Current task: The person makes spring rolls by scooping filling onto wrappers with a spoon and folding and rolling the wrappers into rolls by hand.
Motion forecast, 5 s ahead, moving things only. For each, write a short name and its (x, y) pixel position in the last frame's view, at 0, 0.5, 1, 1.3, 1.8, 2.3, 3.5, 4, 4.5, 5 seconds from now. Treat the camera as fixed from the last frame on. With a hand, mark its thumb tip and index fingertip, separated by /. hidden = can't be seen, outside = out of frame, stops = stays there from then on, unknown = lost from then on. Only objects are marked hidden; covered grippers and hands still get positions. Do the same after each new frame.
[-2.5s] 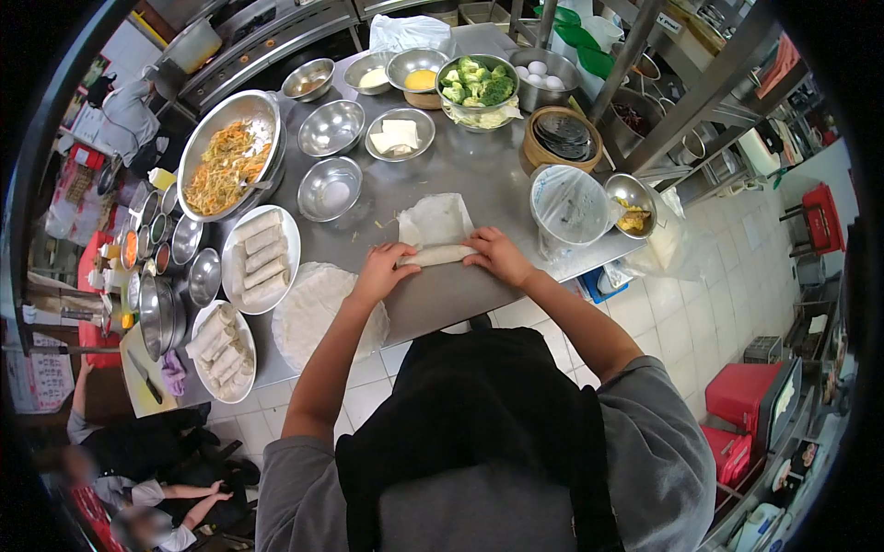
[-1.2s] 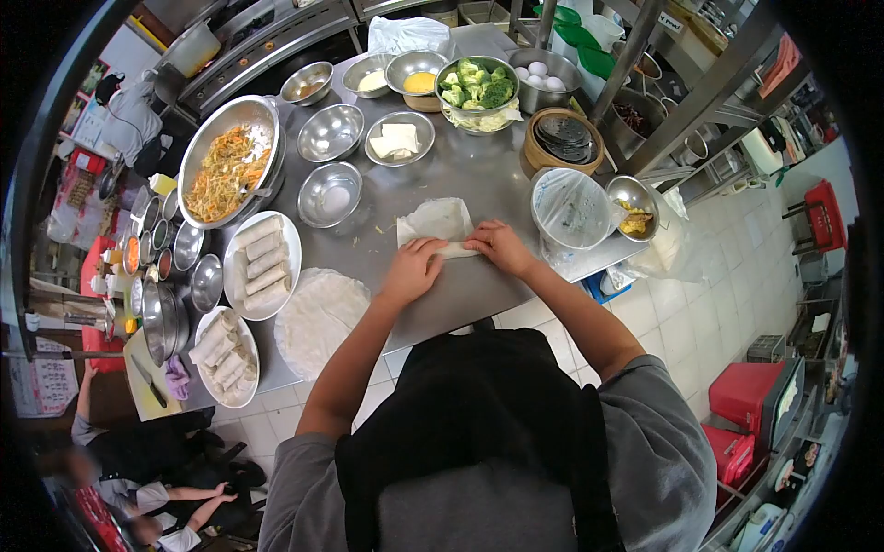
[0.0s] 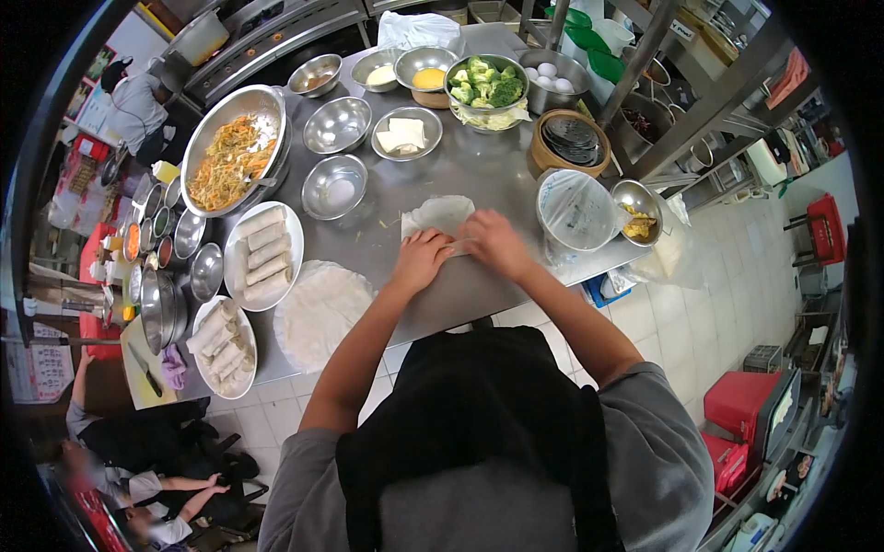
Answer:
left hand: (451, 252)/(450, 242) (452, 261)/(447, 235) (446, 257)/(443, 232) (431, 260)/(428, 234) (424, 255)/(418, 233) (443, 268)/(439, 241) (446, 261)/(448, 239) stops
right hand: (466, 246)/(461, 230) (464, 263)/(457, 238) (462, 255)/(457, 234) (463, 254)/(455, 233) (472, 249)/(470, 230) (471, 257)/(468, 240) (370, 194)/(354, 205) (417, 229)/(402, 236) (352, 188)/(344, 193) (433, 213)/(417, 223)

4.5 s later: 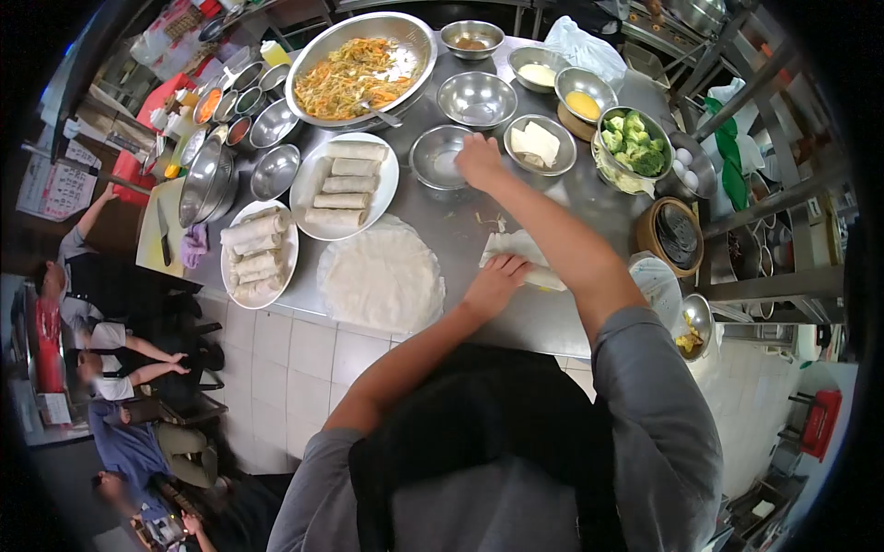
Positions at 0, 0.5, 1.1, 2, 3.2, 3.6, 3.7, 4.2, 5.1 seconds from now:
left hand: (521, 286)/(533, 266) (521, 285)/(534, 267) (519, 286)/(533, 268) (524, 284)/(536, 267) (524, 285)/(536, 268) (523, 284)/(535, 268) (524, 285)/(535, 268) (522, 284)/(534, 266) (527, 265)/(530, 251)
right hand: (467, 168)/(455, 168) (534, 235)/(514, 237) (535, 226)/(510, 225) (562, 261)/(537, 251) (568, 250)/(545, 245) (574, 260)/(547, 247) (569, 269)/(544, 254) (564, 281)/(560, 264) (539, 279)/(539, 255)

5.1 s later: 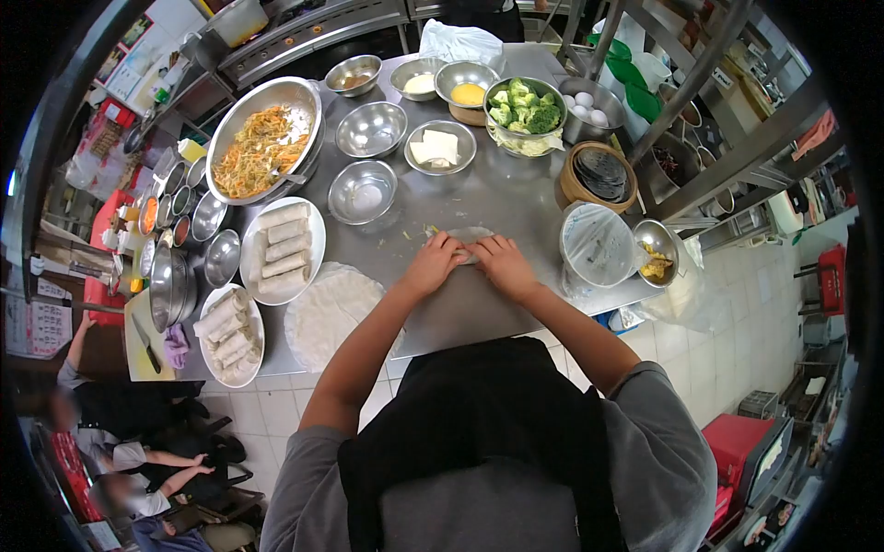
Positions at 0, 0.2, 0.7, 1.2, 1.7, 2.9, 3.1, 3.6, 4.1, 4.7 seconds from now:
spring roll: (467, 257) (464, 254) (462, 252) (457, 244) (457, 237) (459, 243) (461, 229) (452, 236) (319, 311) (220, 340)
left hand: (463, 261)/(461, 246) (463, 267)/(461, 244) (453, 265)/(450, 240) (450, 256)/(449, 235) (449, 244)/(452, 231) (434, 252)/(433, 232) (435, 246)/(433, 219) (445, 253)/(448, 221) (306, 338)/(296, 313) (216, 353)/(206, 340)
right hand: (479, 269)/(469, 247) (480, 266)/(470, 245) (484, 263)/(480, 242) (478, 257)/(468, 238) (479, 243)/(466, 223) (488, 241)/(486, 229) (491, 231)/(490, 212) (468, 245)/(457, 226) (345, 315)/(334, 298) (237, 342)/(228, 327)

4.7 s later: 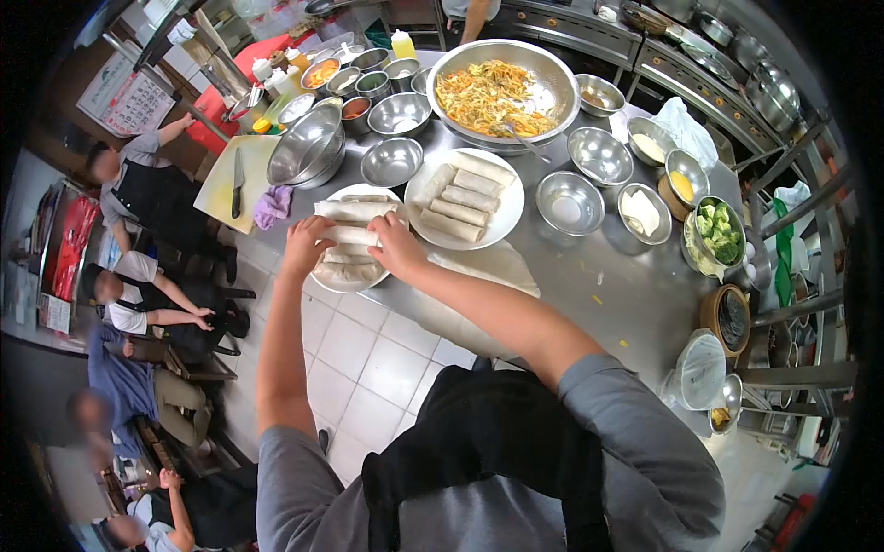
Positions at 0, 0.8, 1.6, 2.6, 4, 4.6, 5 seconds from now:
round spring roll wrapper: (479, 294) (479, 294) (475, 293) (466, 299) (596, 323) (595, 320) (599, 314)
left hand: (333, 245)/(332, 225) (416, 311)/(419, 303) (496, 303)/(496, 298) (432, 276)/(439, 281) (552, 347)/(573, 331) (548, 353)/(562, 342) (585, 304)/(578, 283)
right hand: (370, 251)/(373, 231) (531, 273)/(535, 261) (521, 302)/(524, 288) (486, 322)/(491, 289) (613, 378)/(607, 363) (613, 376)/(612, 369) (629, 343)/(636, 337)

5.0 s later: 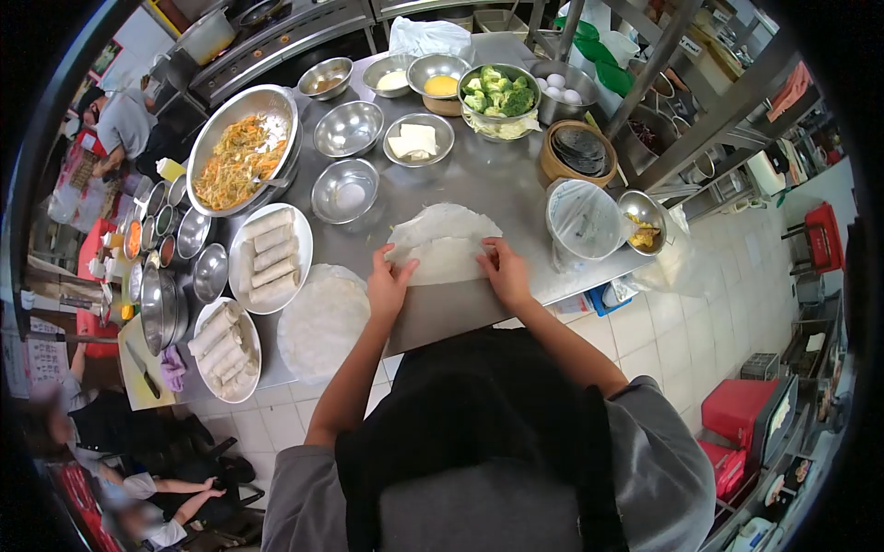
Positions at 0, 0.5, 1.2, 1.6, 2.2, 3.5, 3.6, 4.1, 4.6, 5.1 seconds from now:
metal spoon: (269, 181) (269, 181) (269, 181) (253, 152) (253, 133) (269, 143) (274, 143) (269, 141) (377, 181) (462, 252)
scoop of shredded vegetable filling: hidden hidden hidden hidden hidden hidden hidden hidden (361, 195) (436, 257)
left hand: (410, 261)/(391, 249) (419, 286)/(415, 277) (386, 301)/(390, 283) (369, 312)/(371, 294) (361, 304)/(364, 292) (365, 310)/(370, 297) (365, 311)/(369, 298) (369, 312)/(373, 298) (405, 301)/(407, 289) (414, 292)/(409, 276)
right hand: (481, 257)/(485, 246) (483, 264)/(486, 259) (285, 198)/(278, 184) (261, 152)/(258, 154) (263, 126)/(264, 123) (274, 141)/(277, 141) (278, 144)/(283, 143) (271, 131)/(271, 135) (398, 168)/(399, 176) (485, 256)/(478, 250)

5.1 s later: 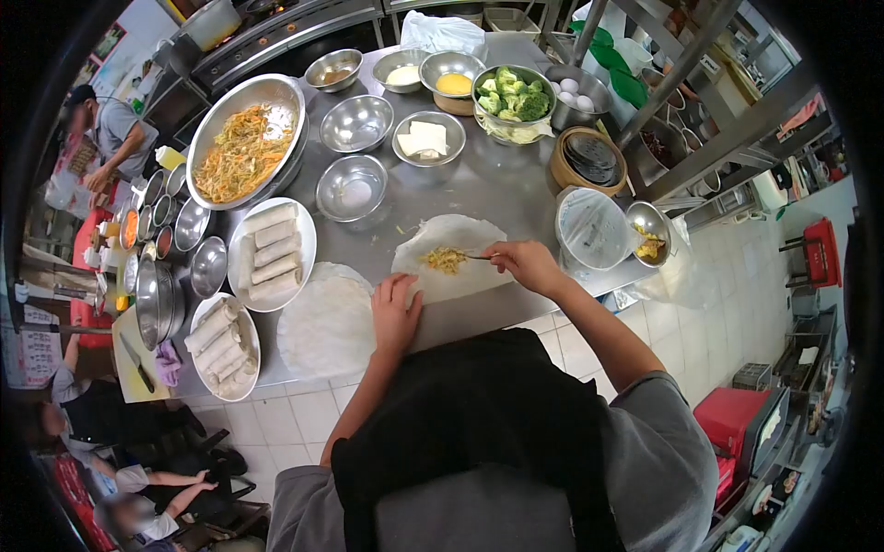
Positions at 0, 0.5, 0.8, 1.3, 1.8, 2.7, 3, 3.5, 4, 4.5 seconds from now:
metal spoon: (471, 257) (482, 253) (484, 256) (458, 211) (274, 142) (273, 132) (276, 133) (387, 162) (491, 250) (503, 251)
scoop of shredded vegetable filling: hidden hidden hidden hidden hidden hidden hidden (357, 172) (463, 254) (471, 253)
left hand: (421, 296)/(417, 279) (444, 285)/(439, 278) (446, 277)/(439, 274) (453, 284)/(446, 257) (420, 288)/(414, 278) (392, 295)/(394, 285) (393, 297)/(394, 287) (388, 290)/(389, 281) (452, 275)/(453, 261) (459, 279)/(450, 256)
right hand: (495, 262)/(487, 256) (508, 264)/(501, 256) (511, 272)/(506, 265) (492, 211)/(484, 207) (286, 137)/(289, 136) (272, 134)/(278, 134) (273, 124)/(276, 127) (416, 154)/(418, 162) (511, 248)/(504, 249) (526, 250)/(517, 252)

